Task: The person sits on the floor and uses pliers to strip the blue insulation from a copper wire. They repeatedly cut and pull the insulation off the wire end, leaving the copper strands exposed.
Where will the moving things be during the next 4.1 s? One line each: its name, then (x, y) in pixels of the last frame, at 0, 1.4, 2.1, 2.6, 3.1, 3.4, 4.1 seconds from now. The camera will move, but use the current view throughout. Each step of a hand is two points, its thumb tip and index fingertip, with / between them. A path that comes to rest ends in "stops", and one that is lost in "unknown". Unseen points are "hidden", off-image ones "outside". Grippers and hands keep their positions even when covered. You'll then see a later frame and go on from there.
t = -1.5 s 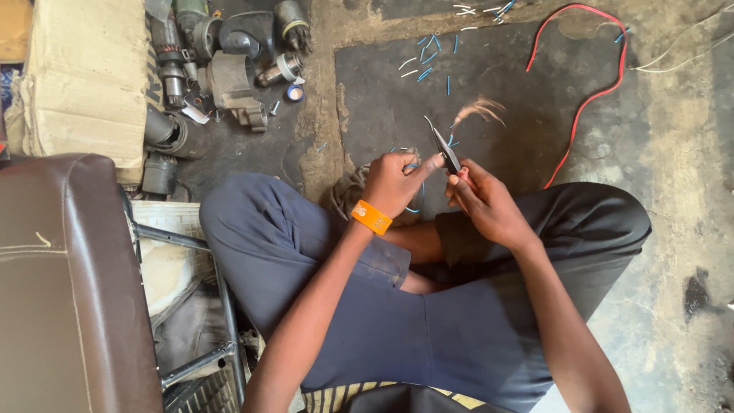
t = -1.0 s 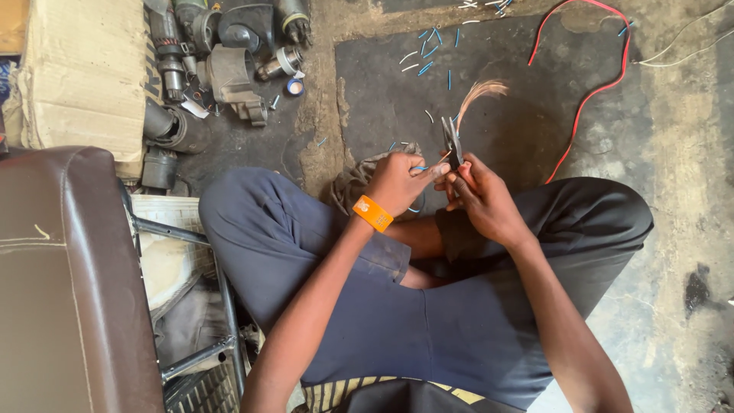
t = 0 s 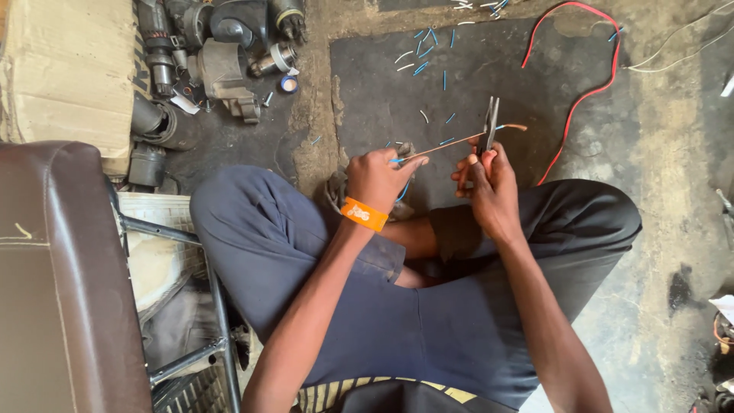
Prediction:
red-handled needle-nose pliers: (487, 141) (447, 164) (431, 167) (493, 140) (446, 161) (439, 166) (438, 162)
blue insulated copper wire: (430, 150) (393, 138) (409, 144) (423, 124) (424, 149) (416, 141) (422, 155)
left hand: (423, 159)/(389, 172) (386, 149)/(392, 135) (401, 153)/(408, 136) (337, 140)/(337, 132) (431, 155)/(427, 144) (417, 154)/(419, 148) (426, 159)/(426, 158)
right hand: (473, 159)/(469, 145) (446, 183)/(440, 163) (433, 184)/(436, 178) (479, 152)/(475, 149) (438, 179)/(433, 176) (434, 184)/(427, 173) (435, 181)/(437, 166)

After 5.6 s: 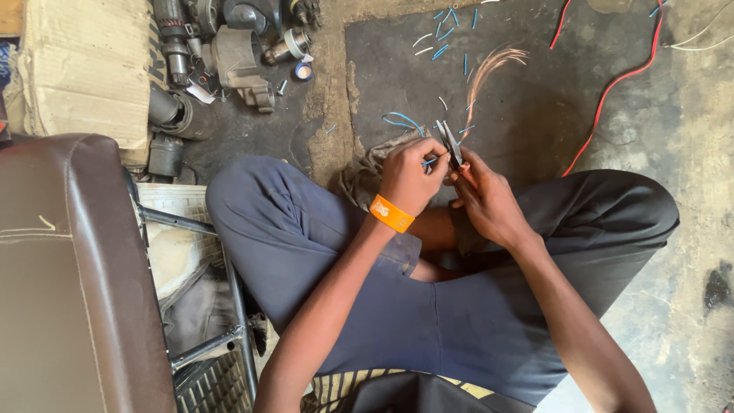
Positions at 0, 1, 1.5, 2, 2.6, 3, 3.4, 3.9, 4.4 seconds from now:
red-handled needle-nose pliers: (456, 157) (456, 157) (505, 137) (471, 156) (491, 144) stops
blue insulated copper wire: (437, 159) (437, 153) (476, 151) (463, 100) (481, 136) (473, 134) stops
left hand: (448, 154)/(442, 155) (448, 153)/(448, 158) (456, 177)/(457, 190) (473, 97)/(478, 85) (480, 147)/(474, 142) (484, 147)/(463, 147) (483, 144)/(458, 144) (486, 145)/(466, 145) (484, 145)/(459, 150)
right hand: (456, 177)/(456, 146) (454, 177)/(453, 156) (492, 151)/(485, 141) (461, 164)/(460, 168) (481, 162)/(479, 162) (480, 161)/(477, 160) (481, 158)/(479, 164) (482, 158)/(482, 160) (481, 160)/(478, 155)

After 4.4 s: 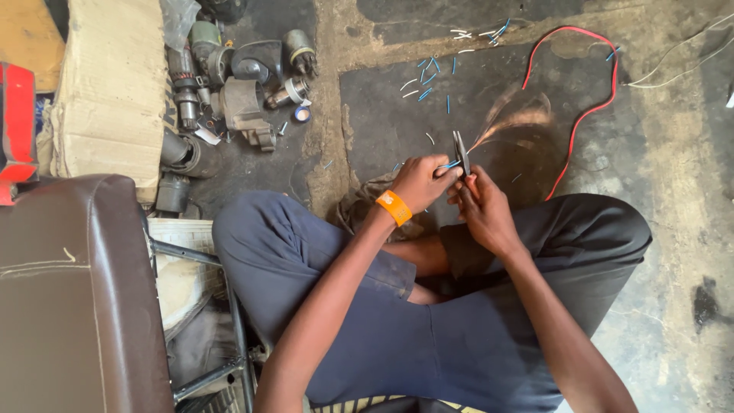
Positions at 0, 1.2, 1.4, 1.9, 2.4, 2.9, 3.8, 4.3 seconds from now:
red-handled needle-nose pliers: (466, 165) (465, 166) (476, 165) (497, 155) (594, 157) (458, 178) (437, 187) (481, 164)
blue insulated copper wire: (452, 165) (454, 164) (453, 165) (439, 165) (317, 152) (376, 154) (419, 163) (450, 125)
left hand: (459, 171)/(438, 176) (462, 174)/(440, 177) (462, 172)/(439, 178) (422, 175)/(403, 180) (333, 149)/(313, 161) (380, 166)/(387, 155) (409, 175)/(419, 156) (367, 146)/(350, 122)
right hand: (457, 183)/(456, 180) (460, 185)/(458, 183) (466, 179)/(464, 178) (487, 167)/(481, 159) (579, 150)/(578, 150) (460, 191)/(448, 177) (442, 204)/(444, 193) (474, 181)/(468, 178)

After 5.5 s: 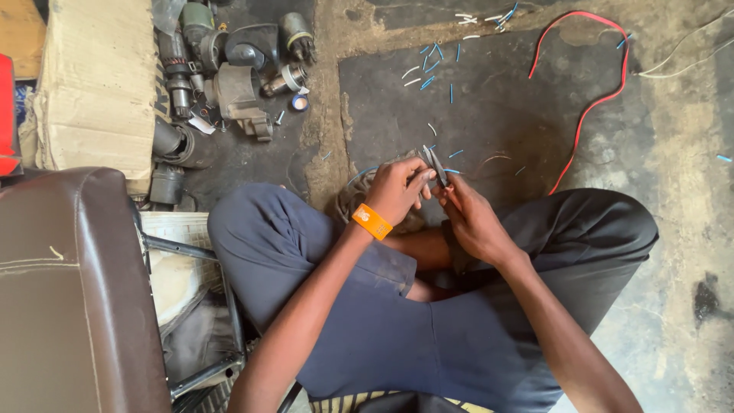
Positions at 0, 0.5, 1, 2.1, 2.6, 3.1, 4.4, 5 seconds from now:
blue insulated copper wire: (434, 172) (435, 172) (439, 171) (434, 173) (432, 176) (433, 172) (431, 154) (443, 124)
left hand: (433, 174)/(427, 184) (432, 177)/(435, 186) (431, 178)/(436, 180) (433, 182)/(430, 184) (431, 180)/(425, 180) (434, 178)/(432, 178) (441, 142)/(455, 147) (449, 142)/(448, 127)
right hand: (445, 200)/(439, 179) (447, 201)/(437, 181) (446, 200)/(443, 165) (443, 201)/(438, 180) (441, 199)/(440, 187) (440, 195)/(440, 177) (424, 183)/(427, 193) (441, 170)/(431, 182)

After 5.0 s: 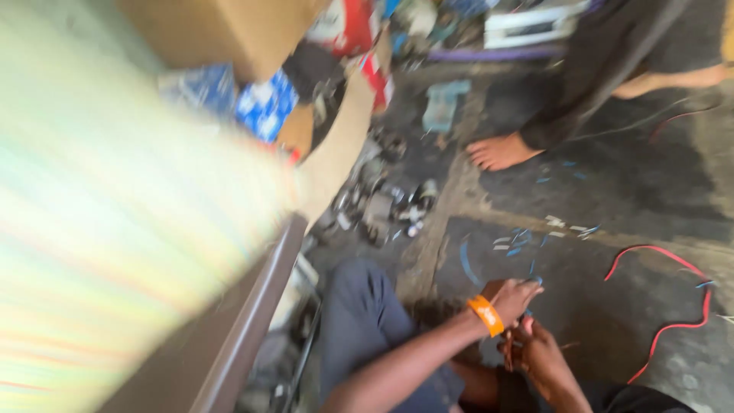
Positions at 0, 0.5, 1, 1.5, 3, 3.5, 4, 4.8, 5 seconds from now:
red-handled needle-nose pliers: (524, 321) (520, 315) (516, 309) (534, 308) (551, 311) (567, 315) (579, 316) (558, 323) (563, 321)
blue insulated copper wire: (534, 283) (530, 296) (517, 304) (532, 303) (528, 300) (525, 296) (518, 287) (488, 269) (485, 266)
left hand: (537, 298)/(538, 288) (525, 285)/(519, 292) (511, 322)/(506, 318) (532, 315)/(520, 307) (537, 313)/(504, 304) (523, 302)/(494, 297) (504, 282)/(482, 280) (497, 271)/(464, 272) (499, 272)/(465, 272)
right hand: (523, 321)/(510, 329) (522, 316)/(518, 310) (519, 331)/(515, 332) (529, 322)/(527, 325) (542, 319)/(538, 320) (555, 323)/(554, 318) (565, 325)/(565, 317) (555, 333)/(546, 332) (554, 333)/(547, 322)

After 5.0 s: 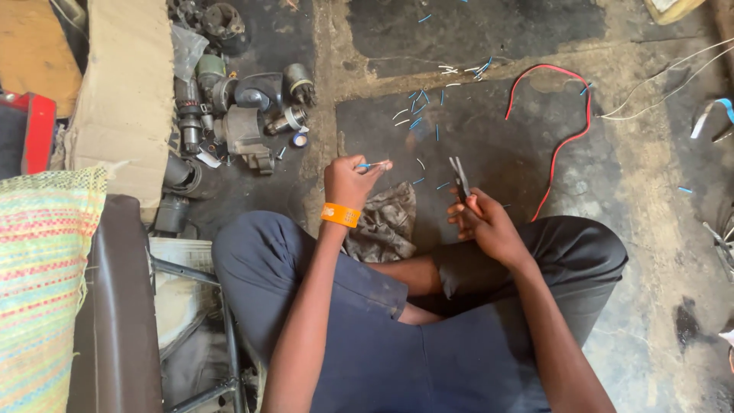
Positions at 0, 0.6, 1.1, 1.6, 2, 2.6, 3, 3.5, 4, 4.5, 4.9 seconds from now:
red-handled needle-nose pliers: (464, 188) (459, 194) (447, 166) (446, 164) (446, 163) (447, 163) (464, 156) (452, 165) (427, 180) (422, 191) (423, 187)
blue insulated copper wire: (373, 164) (382, 153) (400, 157) (404, 160) (406, 164) (405, 167) (408, 162) (419, 196) (406, 224) (402, 250) (402, 261)
left hand: (389, 164)/(353, 180) (389, 159)/(350, 178) (398, 165)/(358, 181) (400, 168)/(360, 181) (405, 171)/(362, 183) (403, 172)/(362, 185) (409, 177)/(366, 189) (428, 207)/(409, 220) (415, 243)/(404, 258) (413, 268)/(399, 288) (415, 284)/(399, 308)
right hand: (459, 204)/(450, 195) (457, 206)/(446, 200) (447, 176)/(445, 182) (445, 178)/(443, 181) (446, 177)/(441, 178) (446, 176)/(442, 177) (455, 166)/(457, 173) (445, 175)/(452, 179) (426, 192)/(434, 185) (422, 203)/(430, 198) (429, 202)/(432, 195)

